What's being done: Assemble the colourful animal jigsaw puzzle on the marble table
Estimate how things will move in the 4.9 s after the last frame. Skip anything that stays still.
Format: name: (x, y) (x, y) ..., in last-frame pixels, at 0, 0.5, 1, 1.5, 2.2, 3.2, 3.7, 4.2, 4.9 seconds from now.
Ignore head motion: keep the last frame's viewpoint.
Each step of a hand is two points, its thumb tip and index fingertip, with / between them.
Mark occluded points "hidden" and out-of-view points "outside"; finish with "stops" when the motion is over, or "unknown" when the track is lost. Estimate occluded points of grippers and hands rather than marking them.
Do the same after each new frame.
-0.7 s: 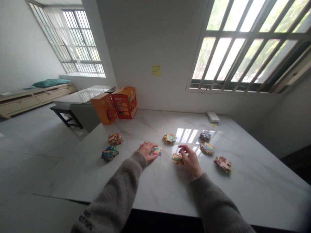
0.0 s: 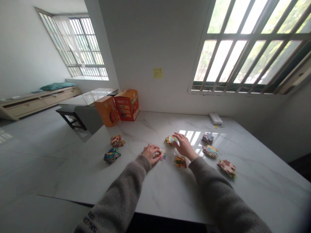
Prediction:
orange puzzle piece: hidden hidden hidden hidden hidden (156, 147) (147, 140) stops
green and blue puzzle piece: hidden (172, 139) (172, 140) (173, 140) (174, 140) (162, 146) (167, 146) (157, 149) (149, 152)
left hand: (160, 158)/(160, 154) (158, 156)/(159, 151) (157, 159)/(160, 148) (159, 157)/(160, 151) (158, 157)/(158, 153) (158, 145)/(154, 144) (146, 141)/(144, 140) (154, 145)/(153, 142) (148, 152)/(149, 145)
right hand: (175, 142)/(172, 136) (171, 143)/(170, 141) (171, 144)/(171, 139) (171, 143)/(170, 140) (173, 143)/(172, 140) (161, 151)/(159, 141) (166, 151)/(168, 143) (157, 155)/(161, 151) (163, 158)/(159, 156)

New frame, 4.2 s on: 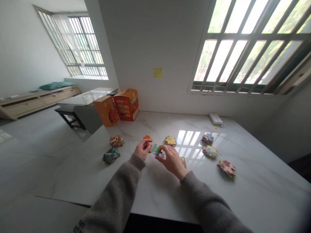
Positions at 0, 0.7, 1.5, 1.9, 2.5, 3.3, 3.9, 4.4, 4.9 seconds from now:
green and blue puzzle piece: (156, 150) (148, 152) (150, 154) (163, 155) (165, 154) (166, 154) (153, 153) (145, 150) (144, 151)
left hand: (153, 145)/(152, 142) (147, 152)/(148, 145) (147, 157)/(149, 151) (160, 159)/(160, 154) (153, 156)/(155, 155) (149, 151)/(151, 146) (150, 150)/(151, 147) (143, 151)/(139, 153) (140, 154)/(140, 147)
right hand: (157, 156)/(160, 151) (162, 158)/(159, 156) (164, 156)/(159, 151) (165, 151)/(162, 147) (170, 152)/(167, 150) (170, 159)/(167, 149) (160, 155)/(156, 149) (161, 158)/(157, 154) (164, 157)/(160, 155)

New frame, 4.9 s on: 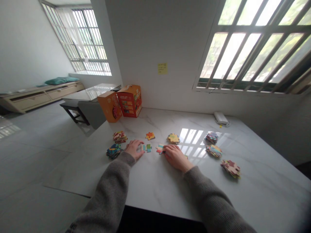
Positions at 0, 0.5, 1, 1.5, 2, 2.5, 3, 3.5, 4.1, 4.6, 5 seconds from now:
yellow puzzle piece: (173, 137) (173, 137) (173, 137) (172, 137) (171, 139) (167, 172) (168, 171) (169, 170) (171, 170) (184, 171) (183, 170)
left hand: (143, 150)/(143, 144) (143, 154)/(148, 147) (142, 153)/(147, 149) (143, 148)/(147, 146) (150, 149)/(153, 147) (162, 165)/(162, 162) (163, 177)/(166, 167) (164, 172)/(166, 162) (167, 176)/(169, 167) (182, 178)/(182, 170) (175, 167)/(176, 160)
right hand: (167, 154)/(163, 152) (167, 154)/(163, 152) (169, 153)/(165, 151) (176, 141)/(174, 138) (172, 146)/(174, 139) (169, 178)/(169, 170) (188, 163)/(185, 159) (187, 163)/(183, 158) (192, 157)/(187, 153) (188, 159)/(186, 155) (189, 158)/(186, 154)

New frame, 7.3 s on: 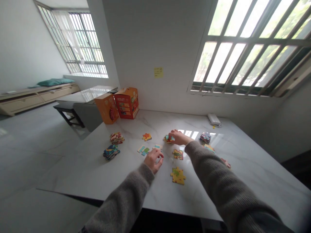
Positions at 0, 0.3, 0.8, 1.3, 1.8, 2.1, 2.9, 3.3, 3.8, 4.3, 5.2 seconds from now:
teal and orange puzzle piece: (169, 137) (169, 138) (170, 142) (162, 150) (167, 152) (167, 151) (166, 148) (165, 150) (149, 166) (145, 172) (144, 172)
left hand: (162, 159)/(163, 159) (162, 159)/(163, 159) (162, 154)/(161, 151) (160, 149)/(161, 143) (165, 160)/(164, 143) (165, 159)/(163, 144) (159, 152)/(157, 140) (163, 161)/(161, 144) (146, 174)/(147, 167) (140, 178)/(143, 175) (139, 170)/(142, 166)
right hand: (172, 142)/(170, 140) (172, 144)/(170, 139) (171, 145)/(168, 140) (168, 150)/(168, 145) (171, 149)/(174, 155) (173, 148)/(172, 155) (171, 149)/(171, 155) (169, 151)/(171, 157) (172, 153)/(170, 154) (176, 152)/(174, 152) (167, 142)/(170, 138)

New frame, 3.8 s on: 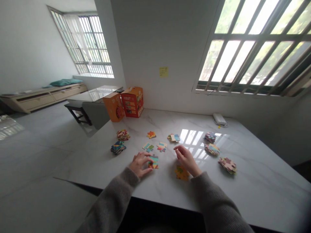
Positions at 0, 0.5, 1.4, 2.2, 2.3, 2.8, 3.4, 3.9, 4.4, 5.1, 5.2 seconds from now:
light blue and cream puzzle piece: (174, 137) (174, 137) (174, 137) (183, 137) (183, 137) stops
beige and green puzzle piece: hidden hidden hidden (172, 138) (172, 138) (171, 139) (166, 139) (160, 150) (168, 143) (166, 148) (168, 148)
left hand: (151, 170)/(152, 164) (145, 173)/(148, 170) (144, 166)/(147, 162) (156, 145)/(158, 145) (155, 146)/(158, 146) (156, 146)/(158, 146) (160, 145)/(160, 144) (161, 144)/(161, 146) (159, 143)/(160, 140) (163, 151)/(164, 141) (162, 148)/(162, 142)
right hand: (176, 151)/(174, 152) (180, 150)/(178, 149) (171, 141)/(174, 137) (179, 139)/(181, 136) (181, 140)/(182, 137) (171, 142)/(171, 137) (165, 144)/(165, 133) (164, 150)/(164, 151) (172, 143)/(172, 149) (169, 147)/(168, 143) (173, 145)/(171, 142)

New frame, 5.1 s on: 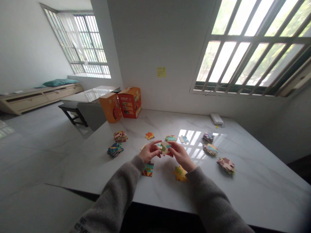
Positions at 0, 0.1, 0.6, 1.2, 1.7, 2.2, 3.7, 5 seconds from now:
beige and green puzzle piece: (164, 148) (167, 148) (187, 151) (175, 152) (160, 147) (165, 152) (169, 160) (174, 155)
left hand: (162, 151)/(162, 142) (160, 148)/(161, 143) (157, 146)/(158, 145) (161, 149)/(162, 147) (160, 151)/(159, 141) (162, 153)/(163, 143) (163, 163)/(166, 160) (170, 159)/(170, 156)
right hand: (168, 147)/(166, 144) (172, 146)/(169, 142) (189, 149)/(187, 146) (179, 150)/(178, 147) (183, 148)/(181, 145) (168, 158)/(166, 148) (178, 160)/(171, 151) (184, 158)/(184, 153)

